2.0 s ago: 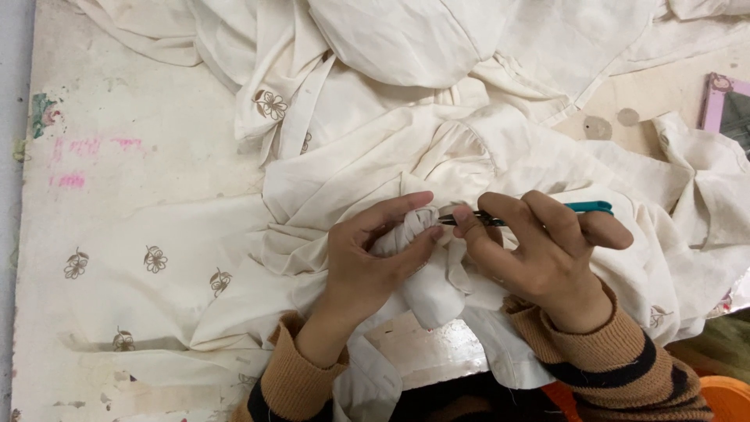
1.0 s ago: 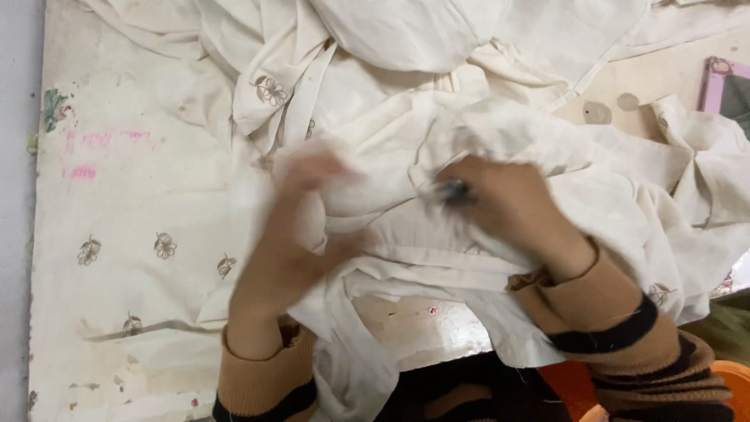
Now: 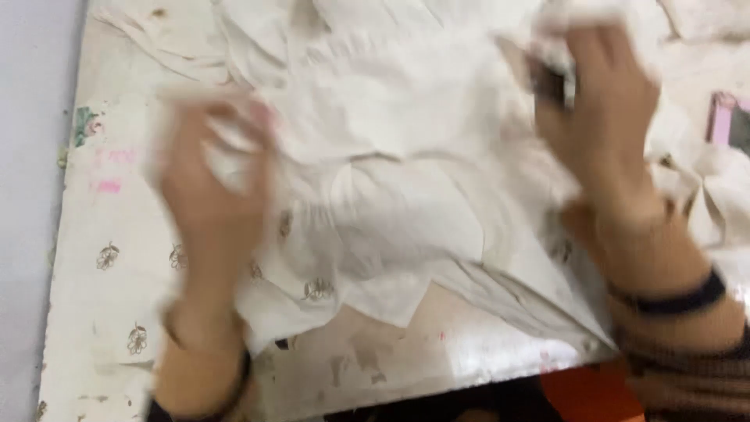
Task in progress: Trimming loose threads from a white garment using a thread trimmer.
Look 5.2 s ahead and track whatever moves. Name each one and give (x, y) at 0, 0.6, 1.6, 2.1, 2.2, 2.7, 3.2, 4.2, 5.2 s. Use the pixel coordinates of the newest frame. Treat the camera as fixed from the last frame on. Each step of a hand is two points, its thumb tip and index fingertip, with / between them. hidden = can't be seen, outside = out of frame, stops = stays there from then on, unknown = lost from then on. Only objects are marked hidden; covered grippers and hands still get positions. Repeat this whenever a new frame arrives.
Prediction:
white shirt with embroidered flowers: (410, 188) (421, 203) (457, 210) (422, 207) (422, 209) (422, 204) (419, 207) (464, 234) (445, 197)
teal thread snips: (548, 80) (499, 237) (554, 271) (508, 266) (501, 264) (671, 244) (490, 255) (656, 71) (439, 236)
left hand: (274, 115)/(230, 72) (374, 235)/(379, 216) (426, 248)/(432, 278) (423, 269)/(424, 273) (421, 271)/(425, 272) (367, 255)/(370, 250) (402, 264)/(410, 232) (263, 219)/(243, 193) (351, 203)/(347, 175)
right hand: (543, 37)/(555, 47) (467, 233)/(444, 228) (511, 245)/(509, 257) (456, 257)/(460, 265) (448, 259)/(451, 268) (629, 221)/(652, 210) (442, 263)/(437, 219) (581, 84)/(642, 102) (415, 248)/(412, 223)

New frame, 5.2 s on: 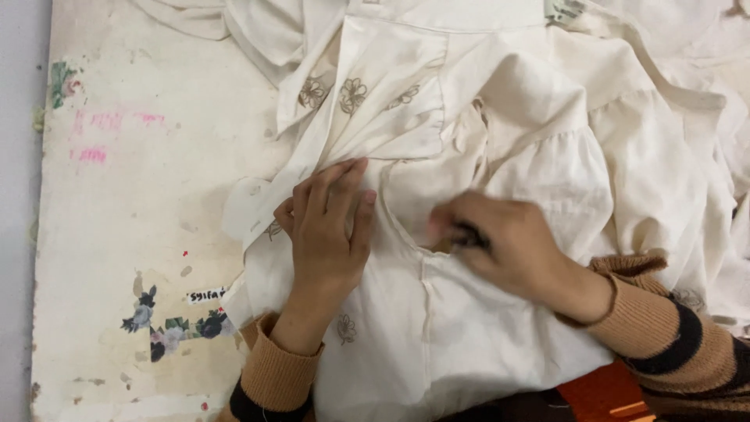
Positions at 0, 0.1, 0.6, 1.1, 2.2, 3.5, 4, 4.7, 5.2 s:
teal thread snips: (469, 237) (458, 200) (440, 201) (487, 242) (467, 240) (506, 300) (567, 259) (477, 291) (572, 290)
left hand: (371, 197)/(367, 163) (365, 193)/(365, 164) (425, 247)/(371, 194) (397, 234)/(412, 240) (352, 216)/(333, 179) (409, 261)/(418, 280) (400, 256)/(401, 291) (418, 278)/(425, 286) (404, 270)/(401, 286)
right hand: (441, 248)/(438, 220) (427, 195)/(425, 176) (407, 200)/(401, 180) (436, 208)/(436, 208) (427, 291)/(438, 198) (506, 293)/(468, 264) (508, 229)/(508, 232) (466, 276)/(422, 255) (521, 264)/(513, 281)

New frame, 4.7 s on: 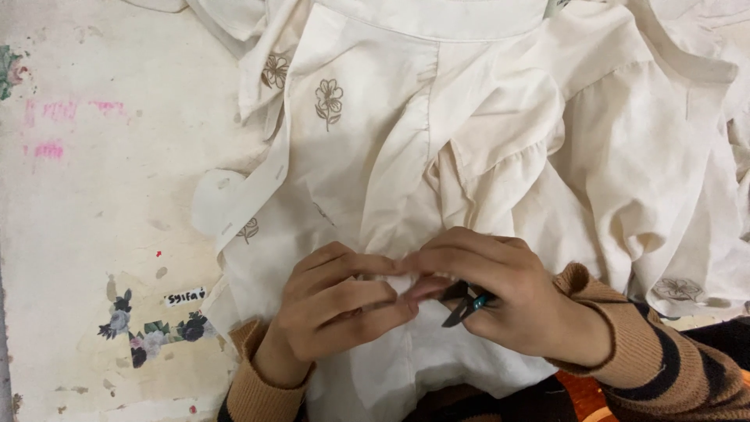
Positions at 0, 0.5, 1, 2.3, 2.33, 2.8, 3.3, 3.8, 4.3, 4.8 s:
white shirt with embroidered flowers: (469, 193) (459, 192) (459, 192) (408, 217) (411, 219) (518, 291) (423, 299) (486, 275) (467, 234) (446, 228)
teal thread snips: (471, 302) (579, 307) (458, 321) (617, 129) (620, 131) outside outside outside (602, 166) (515, 223)
left hand: (403, 294)/(412, 303) (388, 283)/(385, 303) (404, 290)/(391, 300) (7, 221)/(1, 258) (19, 223)/outside (412, 258)/(430, 215) (169, 341)/(180, 319) (475, 258)/(498, 241) (408, 241)/(411, 223) (436, 244)/(436, 232)
right hand: (458, 282)/(408, 265) (520, 275)/(512, 293) (427, 283)/(426, 273) (568, 142)/(601, 111) (576, 138)/(606, 112) (561, 377)/outside outside (679, 34)/(675, 48) (546, 170)/(543, 139) (480, 226)/(477, 213)

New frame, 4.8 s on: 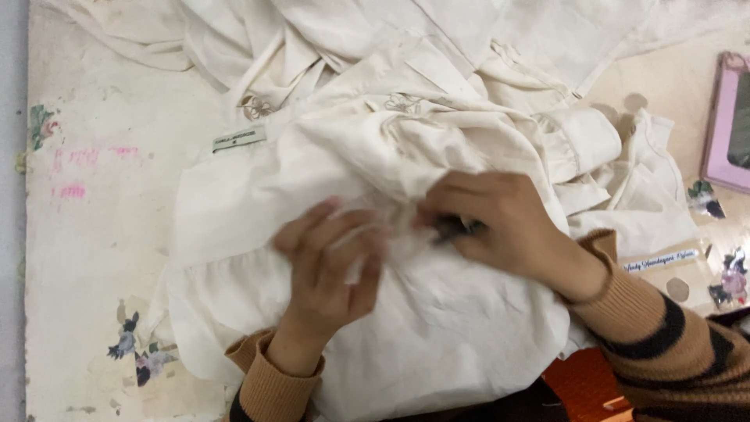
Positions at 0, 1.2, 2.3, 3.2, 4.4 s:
white shirt with embroidered flowers: (393, 234) (402, 224) (387, 222) (384, 219) (377, 221)
teal thread snips: (455, 229) (663, 118) (512, 285) (538, 264) (540, 297)
left hand: (378, 246)/(377, 236) (384, 273)/(417, 270) (408, 304)/(418, 316) (404, 301)/(413, 321) (439, 316)/(398, 307)
right hand: (428, 233)/(422, 222) (627, 176)/(665, 74) (450, 311)/(451, 256) (486, 300)/(511, 299) (503, 312)/(496, 337)

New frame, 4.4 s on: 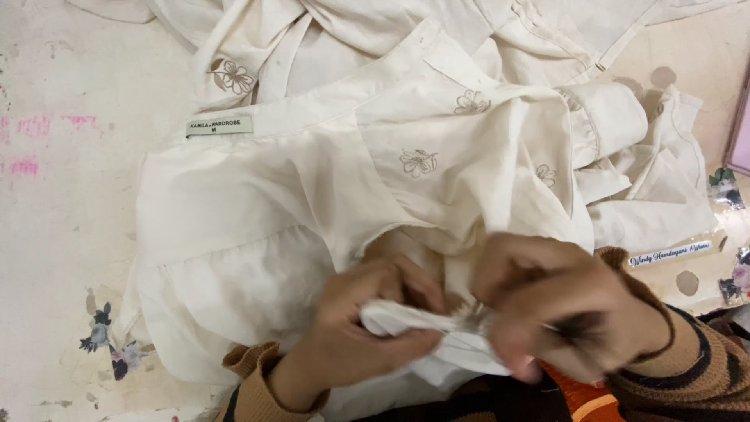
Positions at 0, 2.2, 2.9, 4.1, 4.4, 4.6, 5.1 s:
white shirt with embroidered flowers: (375, 223) (381, 218) (381, 208) outside (356, 379) (389, 345) (411, 329)
teal thread snips: (577, 332) (542, 288) (580, 180) (650, 347) (570, 195) (589, 242) (633, 355)
left hand: (445, 335)/(399, 325) (430, 304)/(404, 277) (426, 352)/(432, 310) (350, 293)/(437, 275) unknown
right hand: (534, 356)/(515, 370) (526, 313)/(523, 277) (529, 175)/(523, 156) (545, 355)/(533, 329) (608, 231)/(553, 182) outside (565, 350)/(589, 323)

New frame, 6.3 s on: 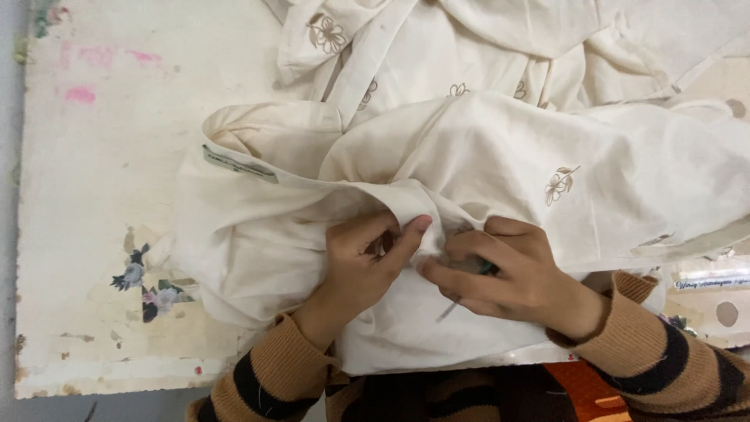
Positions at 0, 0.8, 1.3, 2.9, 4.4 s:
white shirt with embroidered flowers: (434, 217) (409, 205) (405, 202) (403, 213) (410, 213)
teal thread snips: (478, 275) (488, 240) (481, 286) (537, 252) (528, 297)
left hand: (431, 220)/(402, 251) (424, 219)/(388, 251) (413, 219)/(411, 203) (434, 260)/(409, 200) (418, 276)/(426, 228)
right hand: (438, 274)/(426, 274) (441, 243)/(438, 244) (426, 273)/(443, 245) (495, 272)/(486, 254) (501, 262)/(493, 257)

